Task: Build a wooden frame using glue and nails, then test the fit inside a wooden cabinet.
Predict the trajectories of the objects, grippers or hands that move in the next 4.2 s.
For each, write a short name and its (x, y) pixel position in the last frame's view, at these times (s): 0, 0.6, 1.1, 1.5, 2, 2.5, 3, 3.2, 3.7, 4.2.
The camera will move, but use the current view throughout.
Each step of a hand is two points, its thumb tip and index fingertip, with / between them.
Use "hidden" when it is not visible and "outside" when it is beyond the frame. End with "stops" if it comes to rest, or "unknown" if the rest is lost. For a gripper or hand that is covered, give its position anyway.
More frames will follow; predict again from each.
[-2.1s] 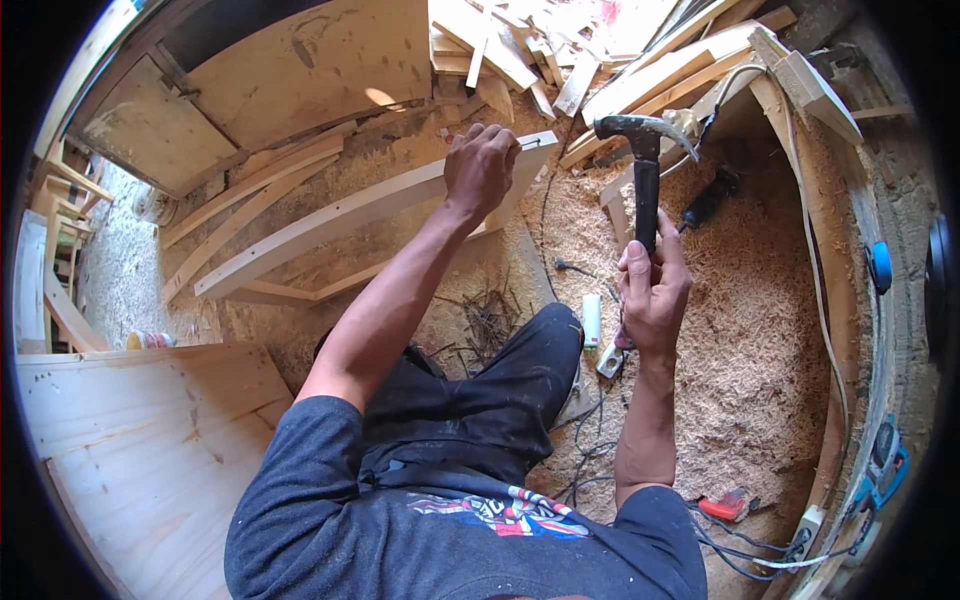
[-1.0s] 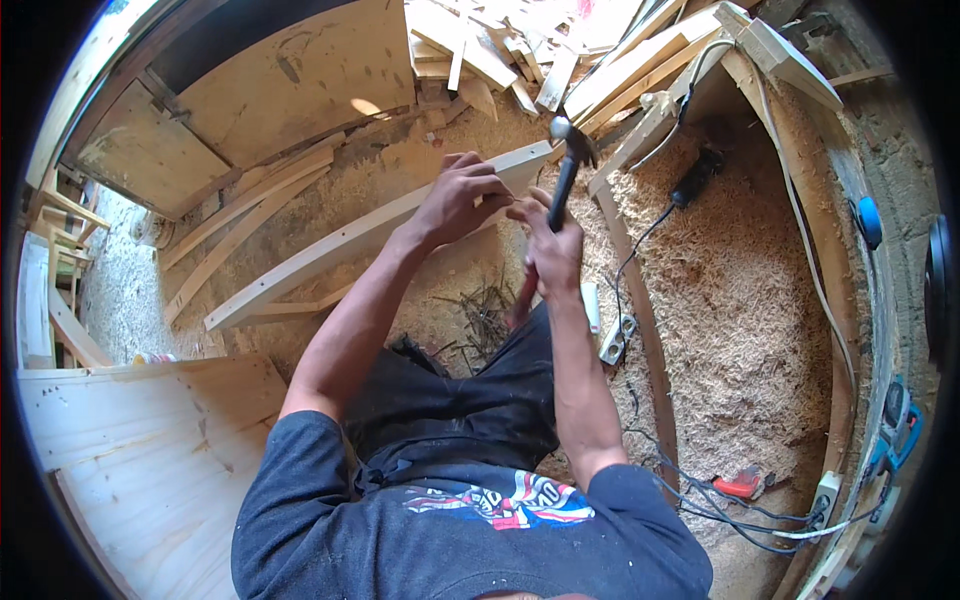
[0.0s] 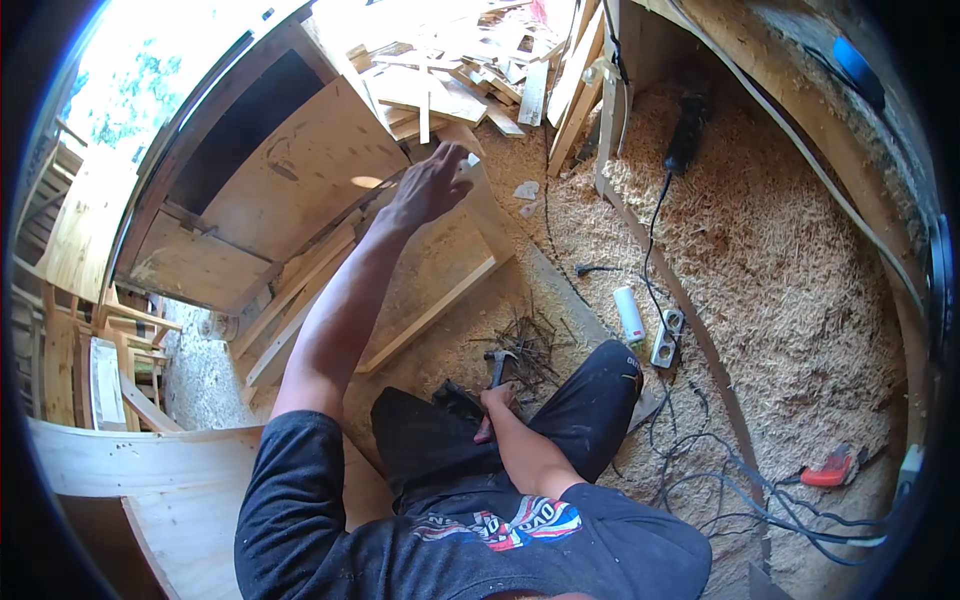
wooden door frame: (382, 262) (382, 298) (348, 283) (318, 261) (293, 295) (309, 302) (323, 284) (320, 290) (331, 290) (322, 285)
blue electric planer: hidden hidden hidden hidden hidden hidden hidden hidden (432, 393) (365, 330)
left hand: (466, 185)/(464, 156) (284, 372)/(269, 366) (295, 276)/(275, 268) (341, 272)/(300, 231) (366, 336)/(324, 315) (382, 353)/(365, 331) (407, 327)/(368, 303) (406, 335)/(367, 309) (402, 355)/(365, 315) (387, 344)/(356, 308)
right hand: (491, 384)/(504, 384) (373, 298)/(346, 257) (438, 228)/(449, 198) (450, 290)/(471, 273) (410, 350)/(410, 340) unknown

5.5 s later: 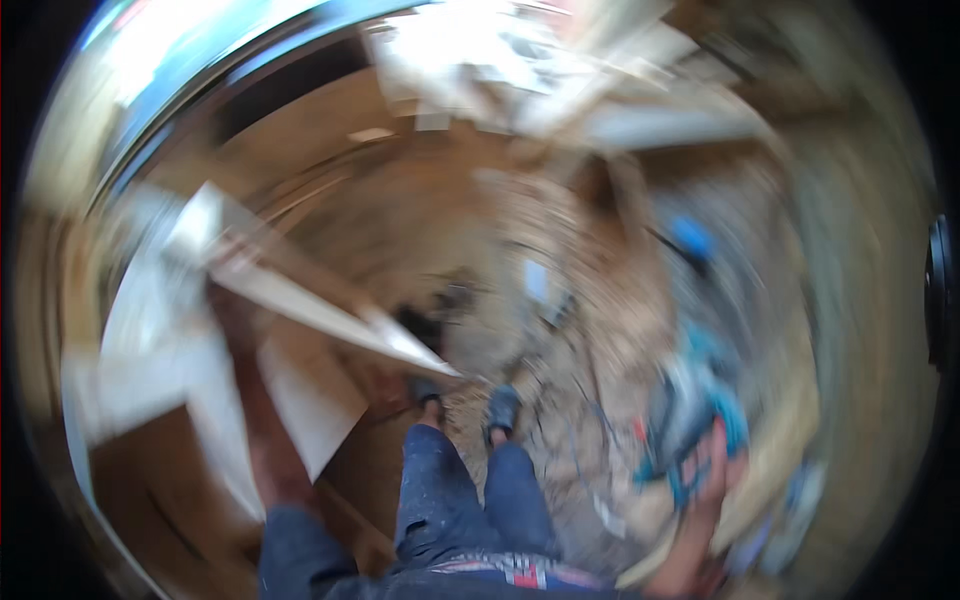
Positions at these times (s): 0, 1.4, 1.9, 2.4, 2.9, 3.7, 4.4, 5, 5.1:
wooden door frame: (300, 292) (375, 558) outside outside outside outside outside outside outside
left hand: (230, 269)/(241, 241) outside outside outside outside outside outside outside outside
right hand: (717, 439)/(714, 433) (575, 525)/(561, 425) outside outside outside outside outside (405, 596)/(398, 598) (399, 593)/(392, 593)

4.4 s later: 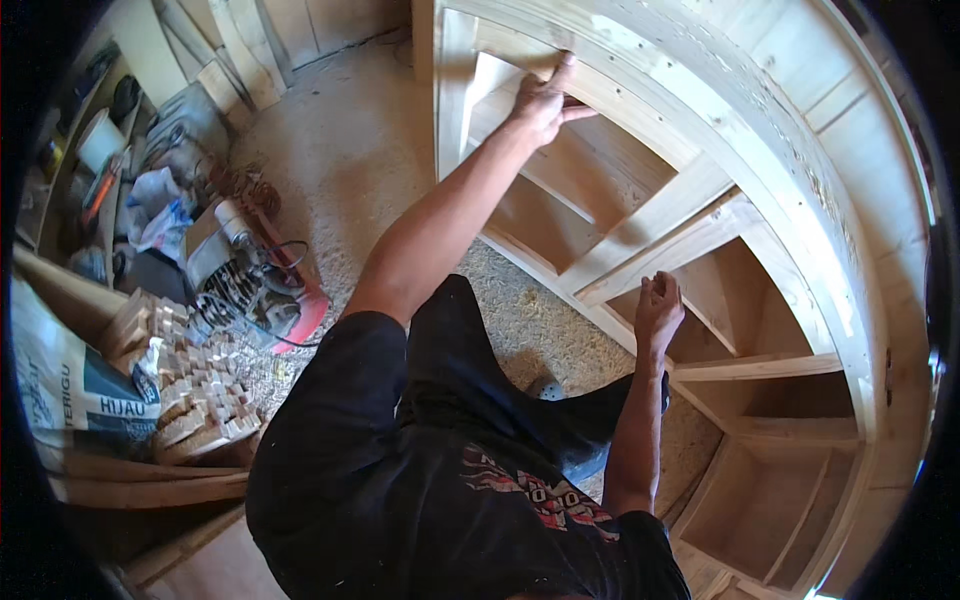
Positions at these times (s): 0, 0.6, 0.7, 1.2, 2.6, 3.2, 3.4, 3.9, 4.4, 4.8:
wooden door frame: (578, 172) (557, 171) (551, 168) (543, 156) (504, 173) (510, 154) (539, 152) (559, 157) (572, 159) (583, 167)
left hand: (573, 57)/(569, 68) (538, 54)/(548, 74) (525, 62)/(534, 85) (483, 228)/(477, 225) (499, 251)/(503, 239) (500, 255)/(509, 236) (538, 254)/(541, 227) (688, 214)/(674, 174) (679, 203)/(675, 178) (677, 196)/(674, 169)
right hand: (647, 282)/(659, 276) (652, 319)/(663, 309) (662, 325)/(672, 318) (645, 318)/(652, 308) (603, 331)/(611, 318) (600, 328)/(611, 313) (614, 327)/(629, 313) (704, 223)/(709, 217) (705, 217)/(705, 212) (701, 213)/(701, 211)

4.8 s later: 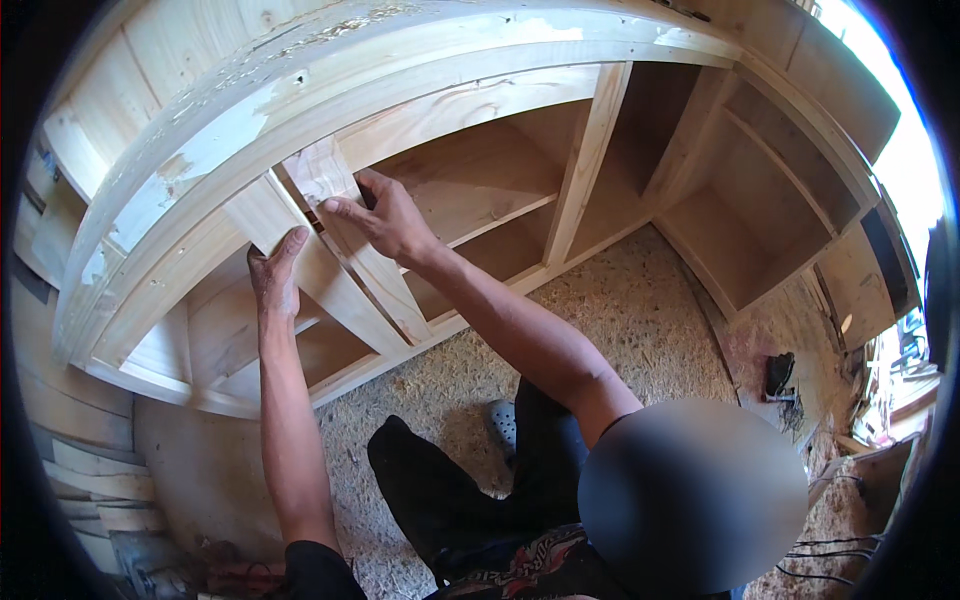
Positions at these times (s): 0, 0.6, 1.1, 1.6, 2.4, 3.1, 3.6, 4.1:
wooden door frame: (247, 315) (244, 331) (227, 338) (210, 349) (379, 280) stops
left hand: (302, 227)/(287, 207) (293, 343)/(283, 329) (216, 375)/(182, 406) (198, 369)/(164, 391) (286, 417)/(253, 431) (440, 462)/(400, 431) (440, 539)/(426, 537) (716, 368)/(696, 370)
right hand: (324, 208)/(337, 197) (413, 217)/(425, 182) (523, 308)/(521, 277) (535, 299)/(532, 271) (517, 333)/(524, 299) (464, 356)/(471, 350) (718, 509)/(716, 507) (801, 494)/(791, 498)

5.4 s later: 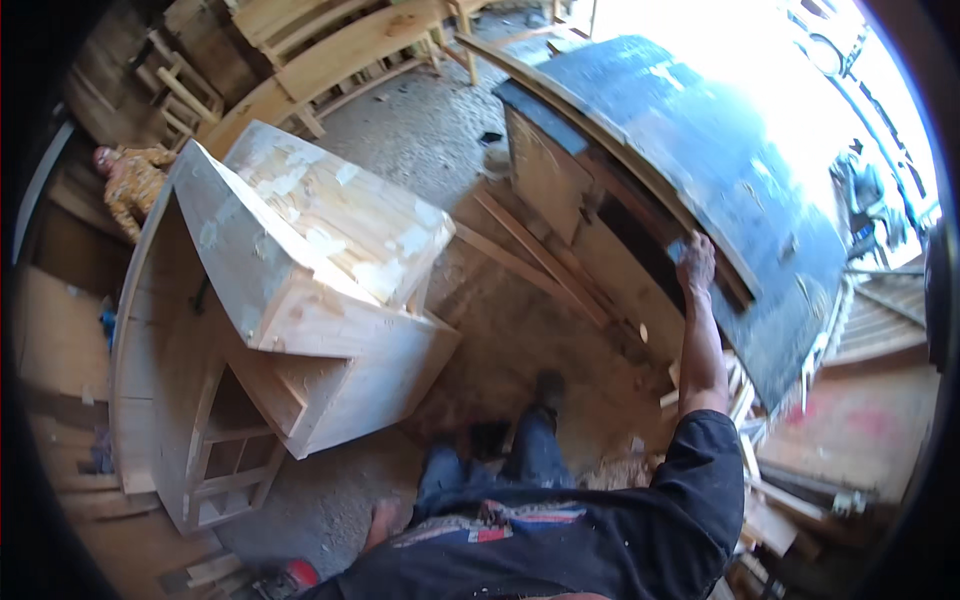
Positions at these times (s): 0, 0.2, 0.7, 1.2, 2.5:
long thin wooden strip: (630, 157) (619, 161) (637, 177) (577, 221) (109, 464)
left hand: (402, 504)/(400, 508) (433, 525)/(430, 528) (455, 505)/(454, 505) (399, 524)/(402, 522) (169, 497)/(168, 482)
right hand: (683, 246)/(694, 230) (679, 231)/(683, 228) (682, 221)/(687, 226) (604, 369)/(604, 354) (223, 503)/(228, 491)

